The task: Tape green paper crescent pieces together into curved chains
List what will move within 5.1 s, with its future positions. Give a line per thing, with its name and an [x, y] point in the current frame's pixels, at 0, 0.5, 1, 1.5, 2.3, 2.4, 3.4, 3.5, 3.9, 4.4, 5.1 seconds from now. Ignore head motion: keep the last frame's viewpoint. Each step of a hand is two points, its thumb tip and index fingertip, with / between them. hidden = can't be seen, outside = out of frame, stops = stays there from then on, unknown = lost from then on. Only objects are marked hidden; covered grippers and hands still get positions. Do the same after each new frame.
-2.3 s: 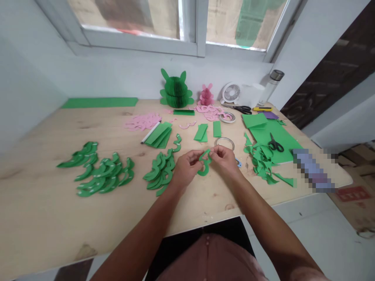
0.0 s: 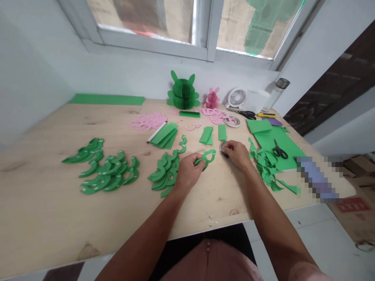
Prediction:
wavy green paper crescent chain: [206, 158] [205, 158] [205, 158] [204, 158] [212, 163] [212, 163] [206, 173] stops
left hand: [204, 162]/[205, 164] [204, 162]/[205, 164] [204, 162]/[205, 163] [203, 162]/[205, 160] [206, 165]/[212, 163] [205, 166]/[211, 163] [209, 159]/[209, 159] [208, 159]/[209, 160] [209, 159]/[209, 159] [217, 158]/[217, 160] [221, 155]/[221, 157]
right hand: [226, 149]/[224, 151] [227, 148]/[225, 150] [227, 147]/[226, 149] [226, 143]/[228, 145] [221, 145]/[221, 147] [221, 145]/[221, 147] [210, 153]/[211, 155] [210, 154]/[211, 155] [224, 143]/[225, 145] [241, 137]/[241, 141] [237, 140]/[237, 142]

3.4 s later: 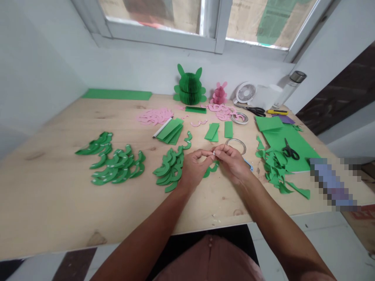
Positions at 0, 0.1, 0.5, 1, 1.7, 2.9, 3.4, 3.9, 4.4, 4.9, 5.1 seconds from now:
left hand: [214, 157]/[215, 156] [213, 157]/[214, 158] [214, 157]/[214, 157] [222, 156]/[223, 159] [227, 153]/[227, 155] stops
right hand: [215, 151]/[216, 153] [215, 152]/[216, 153] [230, 141]/[231, 143] [249, 136]/[249, 139] [244, 139]/[244, 141] unknown

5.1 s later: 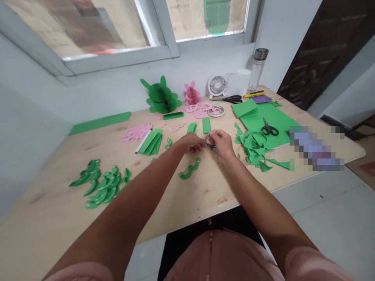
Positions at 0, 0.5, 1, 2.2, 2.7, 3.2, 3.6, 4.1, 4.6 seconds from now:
wavy green paper crescent chain: [190, 169] [190, 169] [193, 166] [191, 152] [191, 152] [187, 151] [181, 147] [186, 145] [185, 145]
left hand: [206, 147]/[204, 147] [204, 144]/[202, 146] [188, 170]/[188, 165] [183, 151]/[182, 153] [185, 153]/[189, 150] [181, 150]/[180, 152] [175, 147]/[174, 147] [182, 149]/[180, 147] [184, 152]/[180, 151]

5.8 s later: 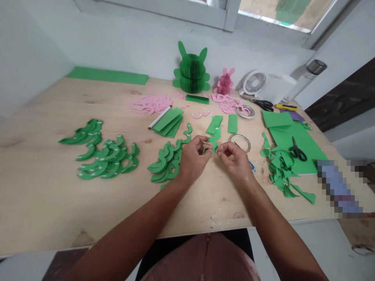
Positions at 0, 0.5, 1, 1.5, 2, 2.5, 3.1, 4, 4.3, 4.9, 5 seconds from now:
wavy green paper crescent chain: [213, 143] [215, 144] [215, 144] [215, 144] [211, 143] [213, 142] [212, 144] [215, 146] [216, 150] [222, 161] [223, 162]
left hand: [213, 151]/[211, 144] [212, 153]/[213, 141] [212, 154]/[213, 141] [213, 153]/[212, 141] [211, 152]/[207, 139] [215, 151]/[209, 140] [214, 151]/[211, 142] [215, 144]/[214, 145] [216, 147]/[215, 152] [224, 158]/[222, 161] [225, 159]/[222, 162]
right hand: [219, 154]/[218, 153] [220, 155]/[217, 155] [220, 155]/[217, 155] [220, 155]/[216, 155] [218, 153]/[213, 152] [218, 153]/[219, 154] [217, 154]/[218, 154] [217, 154]/[219, 155] [223, 147]/[221, 149] [223, 147]/[226, 150] [223, 147]/[225, 150]

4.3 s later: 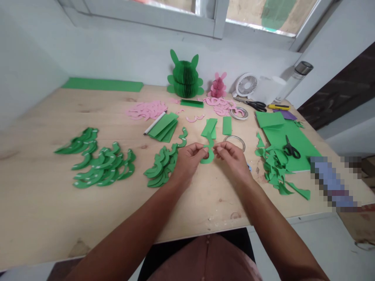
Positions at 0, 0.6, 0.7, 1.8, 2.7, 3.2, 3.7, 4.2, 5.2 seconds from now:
wavy green paper crescent chain: [210, 151] [216, 162] [217, 163] [210, 157] [210, 158] [210, 157] [210, 158] [209, 158] [211, 161]
left hand: [210, 149]/[208, 154] [218, 159]/[216, 162] [218, 160]/[216, 163] [210, 154]/[210, 156] [210, 154]/[210, 156] [210, 154]/[210, 156] [210, 154]/[209, 155] [210, 155]/[209, 156] [215, 158]/[212, 155]
right hand: [216, 149]/[215, 151] [216, 149]/[219, 151] [217, 149]/[219, 151] [236, 150]/[234, 149] [237, 148]/[235, 150] [236, 148]/[234, 150] [236, 149]/[233, 150] [227, 148]/[229, 150] [221, 154]/[222, 155]

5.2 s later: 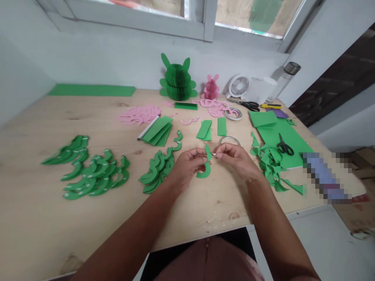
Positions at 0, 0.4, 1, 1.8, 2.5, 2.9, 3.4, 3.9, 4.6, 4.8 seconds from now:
wavy green paper crescent chain: [207, 163] [206, 161] [206, 164] [206, 166] [204, 169] [204, 171] [204, 171] [204, 169] [207, 173] [212, 163]
left hand: [210, 159]/[207, 157] [209, 158]/[207, 156] [210, 158]/[209, 160] [210, 160]/[206, 154] [210, 158]/[211, 157] [211, 158]/[210, 160] [210, 159]/[210, 160] [211, 158]/[210, 159] [214, 164]/[215, 166] [214, 165]/[215, 167]

